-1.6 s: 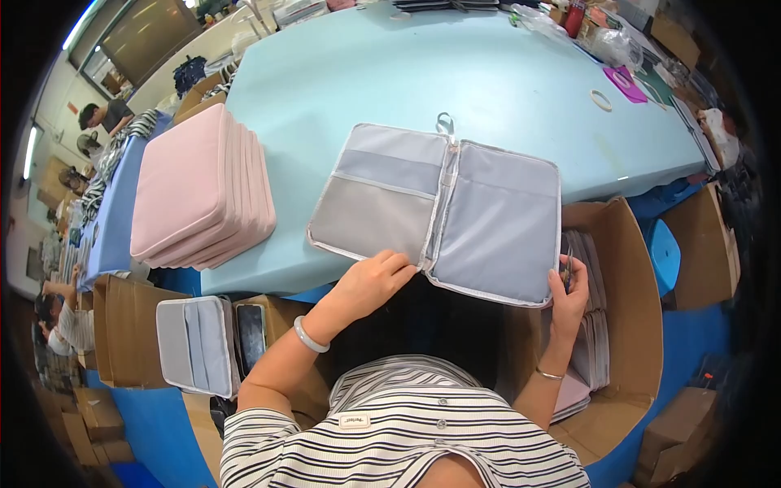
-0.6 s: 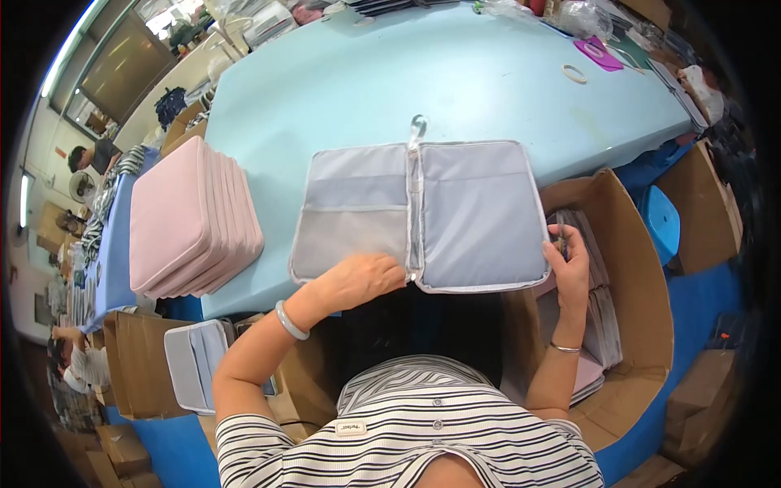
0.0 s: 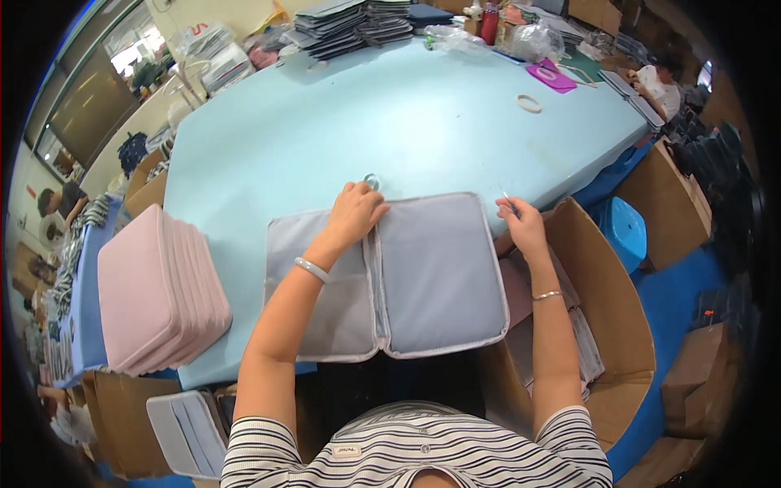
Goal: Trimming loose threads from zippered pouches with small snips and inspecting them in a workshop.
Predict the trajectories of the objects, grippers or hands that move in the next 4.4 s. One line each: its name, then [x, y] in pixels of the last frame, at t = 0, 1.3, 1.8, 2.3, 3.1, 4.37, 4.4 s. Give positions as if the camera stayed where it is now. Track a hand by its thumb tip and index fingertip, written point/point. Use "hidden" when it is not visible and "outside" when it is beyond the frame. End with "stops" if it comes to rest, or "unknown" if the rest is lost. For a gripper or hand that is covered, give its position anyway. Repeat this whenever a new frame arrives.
pink zippered pouch with gray lining: [382, 278] [378, 281] [379, 283] [393, 283] [395, 283] [415, 276] [417, 276]
small blue-handled thread snips: [511, 206] [465, 194] [459, 197] [447, 180] [369, 195] [386, 197] [385, 196]
left hand: [383, 208]/[381, 199] [378, 210]/[375, 206] [375, 212]/[368, 207] [342, 224]/[340, 225] [352, 223]/[348, 215] [296, 239]/[303, 238] [298, 242]/[305, 240]
right hand: [503, 208]/[500, 206] [470, 198]/[475, 189] [471, 193]/[467, 188] [443, 184]/[444, 179] [376, 215]/[378, 208] [390, 206]/[392, 200] [389, 205]/[392, 199]

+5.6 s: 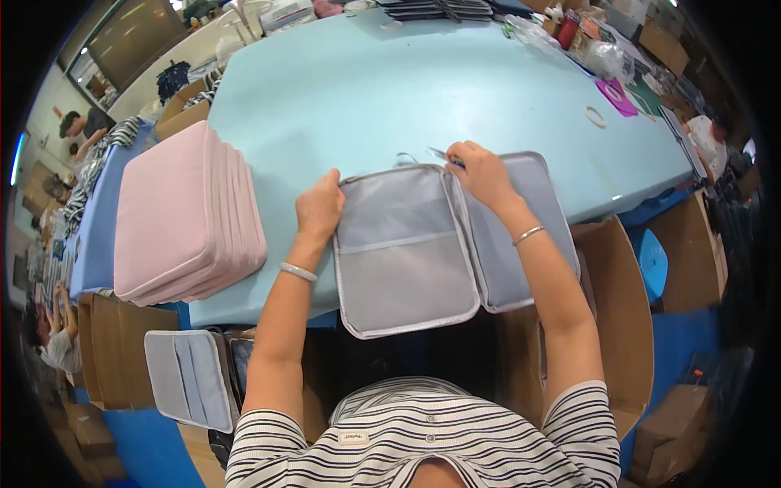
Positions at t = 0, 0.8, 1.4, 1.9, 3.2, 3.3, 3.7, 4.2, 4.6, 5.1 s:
pink zippered pouch with gray lining: [458, 242] [451, 235] [467, 213] [466, 224] [425, 217] [425, 219] [425, 216] [427, 215] [436, 219] [438, 218]
small blue-handled thread snips: [448, 159] [578, 256] [539, 273] [541, 270] [509, 284] [508, 286] [494, 298] [489, 305] [513, 286] [516, 287]
left hand: [338, 188]/[334, 184] [403, 321]/[411, 316] [450, 311]/[457, 284] [408, 260]/[398, 245] [452, 277]/[436, 261] [452, 279]/[435, 261] [455, 277]/[439, 259] [457, 274]/[442, 257] [451, 281]/[439, 259] [420, 294]/[422, 275]
right hand: [453, 166]/[457, 159] [569, 257]/[565, 259] [529, 269]/[523, 275] [525, 273]/[526, 271] [491, 288]/[489, 279] [489, 291]/[487, 284] [460, 304]/[484, 299] [471, 297]/[479, 300] [506, 280]/[513, 283] [502, 278]/[507, 280]

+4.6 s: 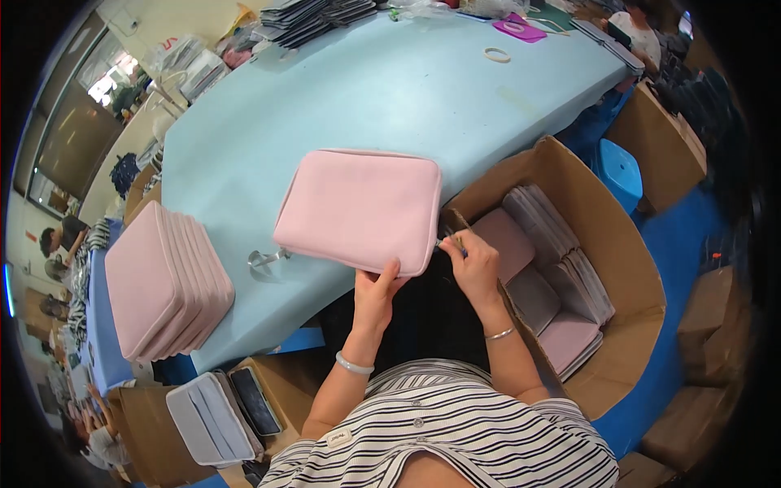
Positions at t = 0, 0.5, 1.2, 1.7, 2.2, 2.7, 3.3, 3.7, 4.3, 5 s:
pink zippered pouch with gray lining: [360, 210] [359, 208] [357, 217] [342, 233] [329, 221] [325, 225] [334, 216] [340, 195] [349, 182] [342, 189]
small blue-handled thread snips: [456, 243] [457, 242] [472, 206] [437, 231] [419, 245] [414, 252] [434, 244] [435, 243] [412, 224] [342, 215]
left hand: [394, 259]/[381, 245] [371, 281]/[371, 265] [274, 294]/[291, 273] [360, 284]/[370, 277] [317, 289]/[338, 278] [346, 279]/[361, 276] [297, 264]/[321, 267] [304, 254]/[294, 236] [315, 233]/[296, 219] [315, 233]/[298, 218]
right hand: [447, 239]/[457, 240] [439, 239]/[446, 239] [452, 203]/[460, 205] [425, 224]/[435, 225] [405, 245]/[417, 242] [401, 252]/[414, 249] [415, 247]/[416, 241] [415, 248]/[415, 242] [396, 232]/[393, 225] [344, 224]/[337, 203]

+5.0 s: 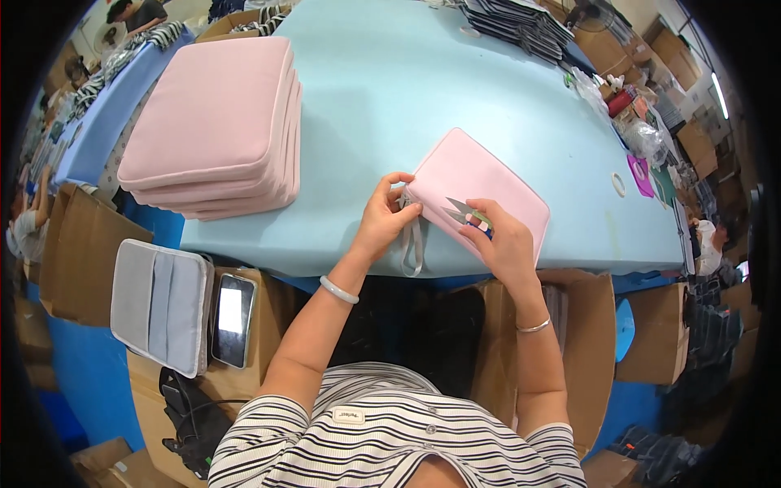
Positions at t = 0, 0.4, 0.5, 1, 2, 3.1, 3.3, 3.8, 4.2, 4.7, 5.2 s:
pink zippered pouch with gray lining: [482, 195] [480, 196] [477, 196] [477, 198] [479, 198] [475, 207] [480, 207] [496, 217] [503, 223] stops
small blue-handled thread snips: [470, 217] [453, 214] [455, 213] [449, 213] [427, 208] [545, 251] [541, 274] [555, 278] [476, 279] [463, 270] [468, 279]
left hand: [421, 205]/[413, 178] [418, 208]/[411, 182] [410, 203]/[403, 179] [414, 210]/[412, 206] [409, 212]/[408, 208] [393, 207]/[385, 187] [403, 201]/[396, 177] [430, 241]/[430, 207] [441, 253]/[442, 220] [441, 257]/[443, 225] [435, 255]/[437, 226]
right hand: [465, 225]/[474, 204] [454, 222]/[459, 205] [455, 221]/[460, 205] [452, 221]/[458, 206] [441, 216]/[440, 213] [532, 252]/[544, 242] [533, 271]/[536, 263] [552, 276]/[564, 266] [481, 285]/[487, 277] [470, 281]/[476, 272] [476, 286]/[481, 282]

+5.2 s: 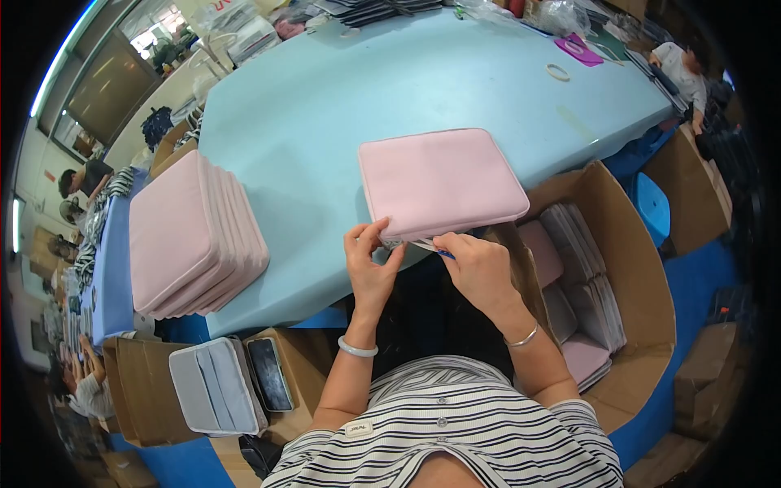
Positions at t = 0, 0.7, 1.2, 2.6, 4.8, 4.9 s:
pink zippered pouch with gray lining: [441, 183] [441, 183] [440, 183] [422, 192] [391, 198] [390, 199]
small blue-handled thread snips: [433, 249] [425, 246] [422, 247] [516, 214] [476, 228] [475, 226]
left hand: [401, 244]/[385, 219] [403, 246]/[386, 222] [403, 247]/[386, 223] [361, 253]/[343, 225] [410, 246]/[399, 228] [426, 251]/[414, 231]
right hand: [445, 251]/[446, 245] [442, 247]/[443, 245] [439, 249]/[439, 244] [495, 216]/[504, 222] [453, 230]/[465, 228] [453, 231]/[465, 227]

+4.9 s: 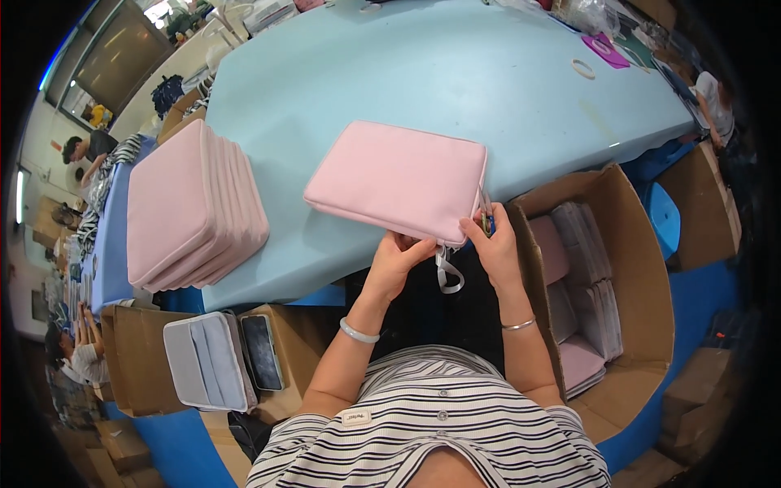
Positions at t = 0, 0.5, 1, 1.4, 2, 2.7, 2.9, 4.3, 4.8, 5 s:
left hand: [433, 238]/[422, 216] [441, 227]/[431, 205] [451, 216]/[438, 197] [451, 211]/[435, 190] [453, 209]/[437, 190] [454, 208]/[437, 189] [454, 209]/[439, 190] [456, 216]/[443, 198] stops
right hand: [463, 220]/[476, 218] [472, 211]/[491, 206] [472, 212]/[496, 198] [489, 216]/[493, 208] [489, 213]/[496, 211] [490, 214]/[499, 214] [490, 215]/[499, 215] [489, 216]/[496, 212] [486, 222]/[491, 218] [489, 217]/[498, 214]

